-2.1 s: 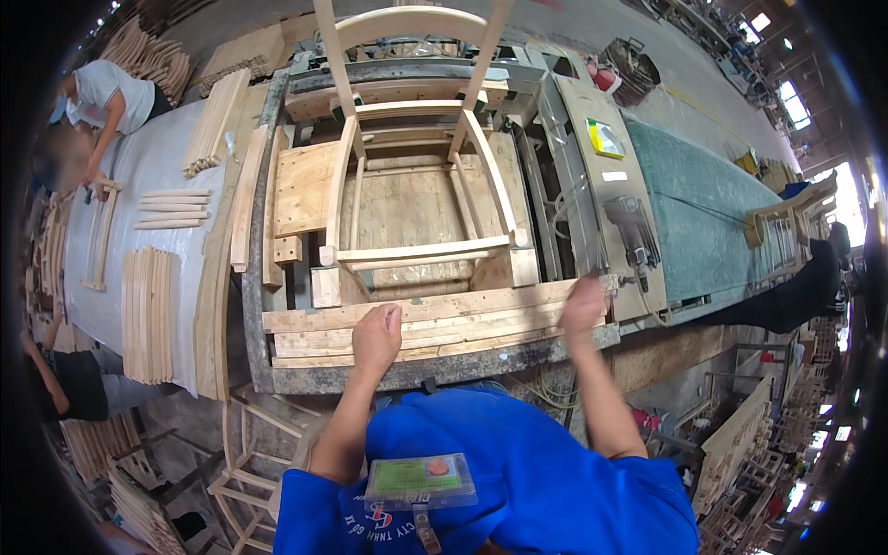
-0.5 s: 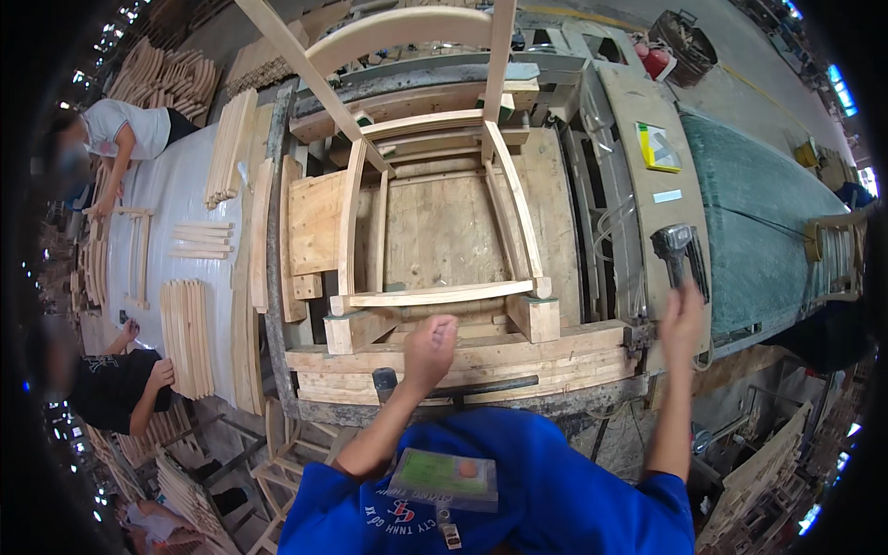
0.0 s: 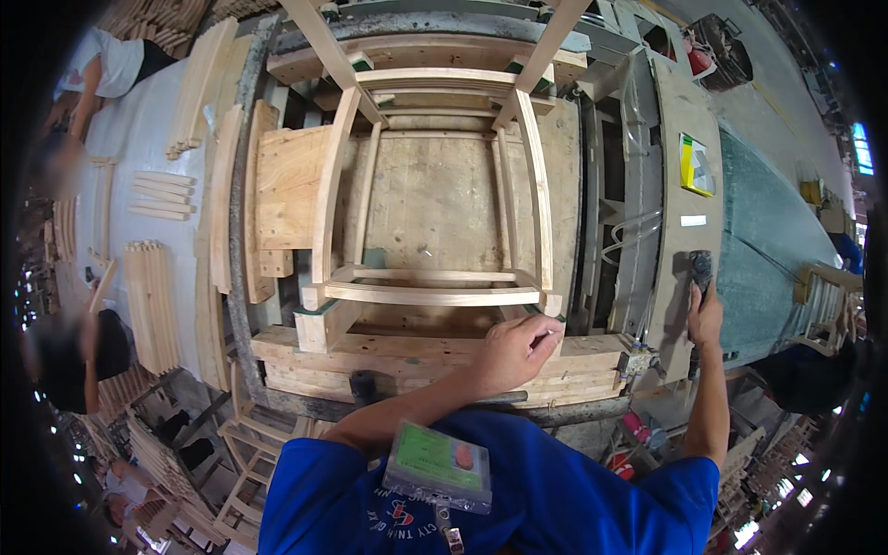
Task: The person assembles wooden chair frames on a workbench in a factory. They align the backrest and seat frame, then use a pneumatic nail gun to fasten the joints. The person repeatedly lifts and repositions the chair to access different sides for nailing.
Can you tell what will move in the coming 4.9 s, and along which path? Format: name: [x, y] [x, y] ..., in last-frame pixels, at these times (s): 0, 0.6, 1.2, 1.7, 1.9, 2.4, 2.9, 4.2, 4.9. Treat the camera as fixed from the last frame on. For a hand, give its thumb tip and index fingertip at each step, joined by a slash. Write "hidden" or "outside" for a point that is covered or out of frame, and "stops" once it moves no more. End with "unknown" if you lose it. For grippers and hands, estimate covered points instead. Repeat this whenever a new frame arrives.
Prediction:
pneumatic nail gun: [701, 275] [551, 268] [543, 265] [548, 264] [544, 264] [505, 147] [508, 125] [414, 89] [431, 125]
left hand: [558, 337]/[557, 329] [572, 286]/[597, 300] [558, 275]/[588, 286] [565, 277]/[599, 290] [561, 276]/[596, 289] [450, 156]/[473, 152] [447, 124]/[466, 127] [377, 139]/[405, 119] [365, 164]/[405, 146]
right hand: [697, 287]/[709, 276] [526, 243]/[542, 266] [509, 238]/[524, 264] [514, 239]/[532, 265] [507, 240]/[529, 265] [495, 187]/[495, 148] [481, 161]/[489, 125] [424, 135]/[413, 124] [454, 162]/[415, 130]

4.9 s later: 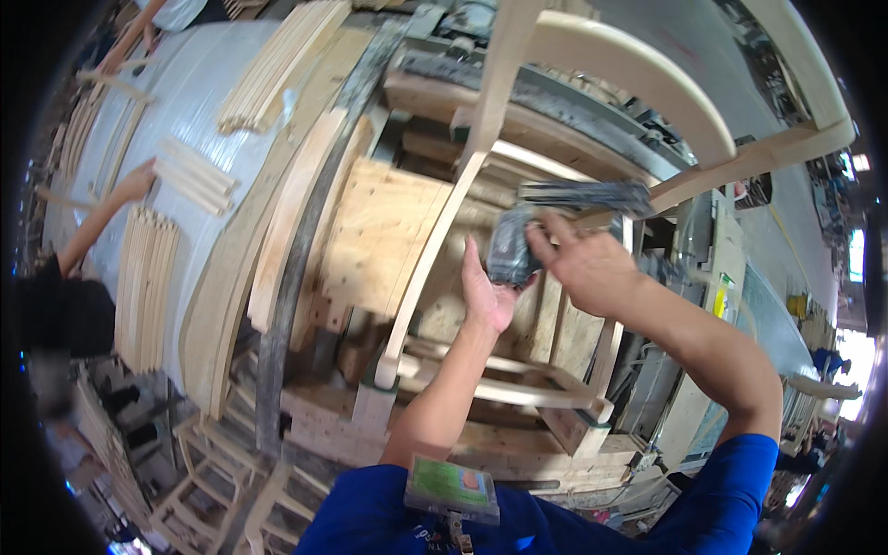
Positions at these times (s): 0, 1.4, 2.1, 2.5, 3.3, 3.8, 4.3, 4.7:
pneumatic nail gun: [548, 225] [558, 290] [605, 235] [592, 251] [473, 249] [465, 238] [445, 295] [434, 325]
left hand: [464, 238]/[505, 230] [527, 314]/[531, 318] [556, 209]/[562, 213] [535, 238]/[550, 249] [450, 196]/[433, 184] [453, 196]/[436, 190] [457, 191]/[435, 189] [459, 191]/[437, 187]
right hand: [568, 274]/[538, 228] [573, 289]/[557, 283] [591, 262]/[595, 222] [591, 264]/[600, 227] [470, 229]/[463, 245] [461, 223]/[453, 236] [444, 278]/[458, 284] [424, 308]/[437, 308]

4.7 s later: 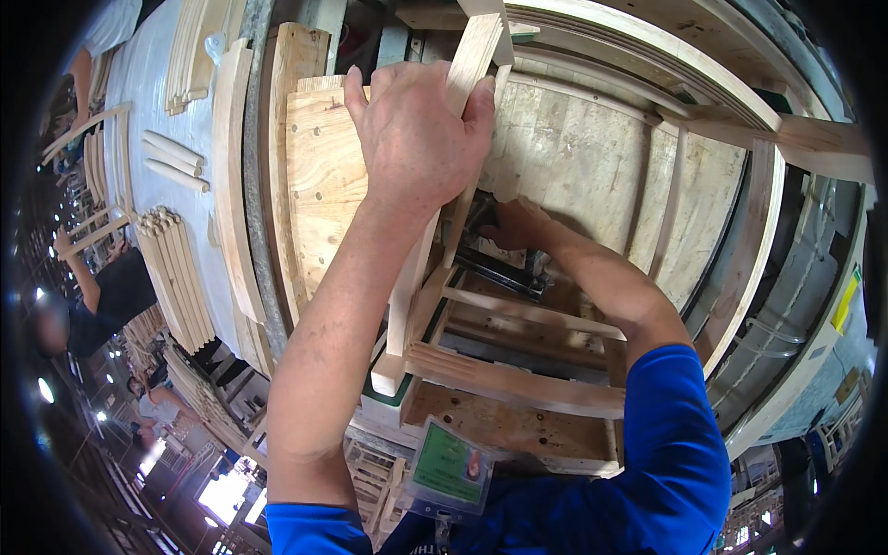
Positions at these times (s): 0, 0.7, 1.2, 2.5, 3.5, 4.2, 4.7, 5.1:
pneumatic nail gun: [497, 250] [503, 244] [620, 178] [602, 203] [631, 259] [792, 480] [758, 450] [762, 461]
left hand: [485, 86]/[451, 83] [484, 85]/[456, 78] [475, 89]/[451, 85] [483, 81]/[457, 71] [498, 77]/[469, 58] [435, 173]/[380, 110] [420, 209]/[383, 143] [426, 211]/[384, 146]
right hand: [483, 230]/[503, 226] [487, 236]/[505, 226] [631, 152]/[590, 163] [586, 187]/[595, 180] [613, 266]/[610, 245] [786, 484]/[806, 479] [743, 456]/[754, 452] [740, 459]/[752, 453]

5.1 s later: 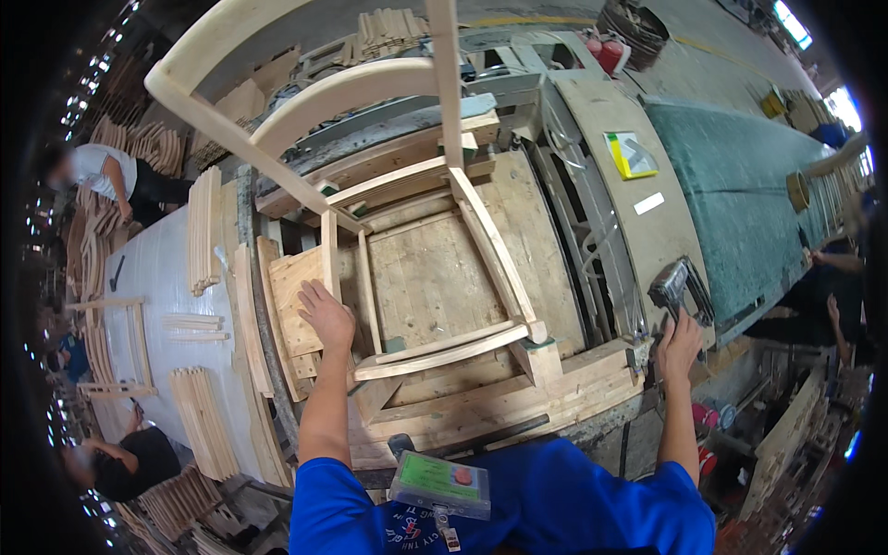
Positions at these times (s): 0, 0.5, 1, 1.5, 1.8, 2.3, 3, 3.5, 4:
wooden chair frame: [402, 222] [397, 208] [405, 167] [397, 165] [395, 164] [417, 167] [632, 296] [862, 314] [839, 211]
left hand: [341, 306]/[312, 278] [342, 307]/[314, 279] [334, 295]/[317, 277] [332, 285]/[314, 263] [327, 279]/[310, 257] [359, 280]/[347, 265] [224, 412]/[253, 361] unknown
right hand: [671, 317]/[679, 304] [487, 269]/[495, 261] [520, 255]/[522, 243] [521, 247]/[521, 237] [513, 244]/[513, 235] [544, 243]/[544, 232] [809, 441]/[809, 372] [824, 443]/[827, 417] [810, 330]/[811, 332]

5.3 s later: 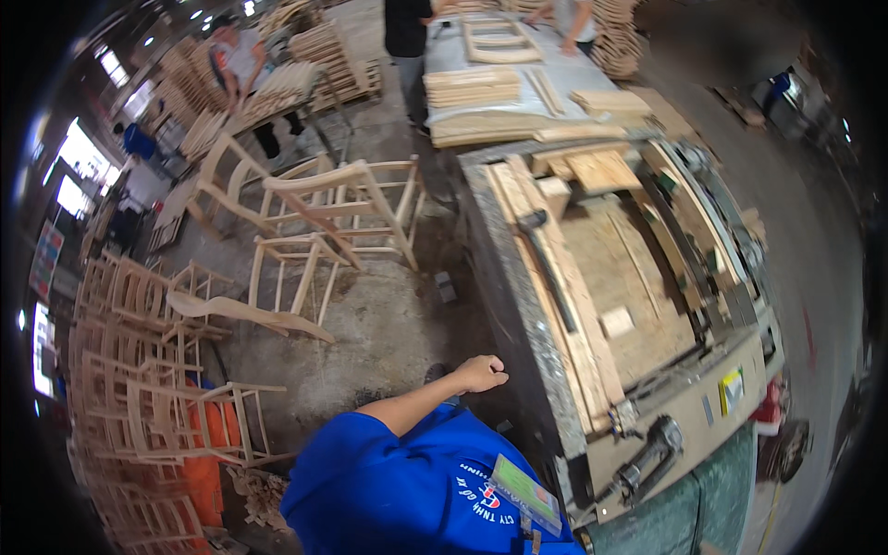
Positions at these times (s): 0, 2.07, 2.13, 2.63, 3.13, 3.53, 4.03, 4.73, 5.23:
wooden chair frame: [275, 294] [104, 230] [95, 211] [77, 183] [165, 96] [441, 43] [695, 132] [719, 204] [707, 232]
left hand: [509, 378]/[503, 372] [107, 251]/[110, 261] [89, 246]/[93, 250] unknown
right hand: [684, 549]/[684, 547] [278, 215]/[287, 225] [269, 216]/[279, 229] [200, 203]/[204, 195] [258, 149]/[279, 121] unknown

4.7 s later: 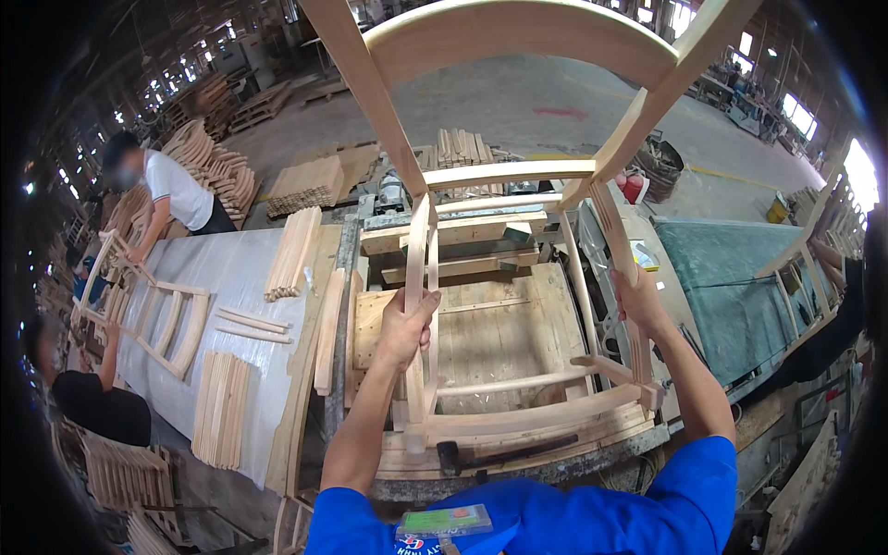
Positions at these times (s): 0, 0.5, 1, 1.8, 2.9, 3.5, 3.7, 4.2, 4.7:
wooden chair frame: [513, 236] [510, 253] [490, 278] [471, 296] [469, 310] [471, 303] stops
left hand: [438, 294]/[430, 301] [452, 279]/[447, 278] [440, 309]/[438, 310] [411, 353]/[399, 321] unknown
right hand: [612, 271]/[615, 278] [592, 257]/[600, 269] [554, 292]/[558, 299] [545, 329]/[549, 312] [564, 313]/[549, 333] [650, 353]/[659, 347] [672, 394]/[677, 401] [546, 327]/[555, 319] [546, 323]/[549, 319]

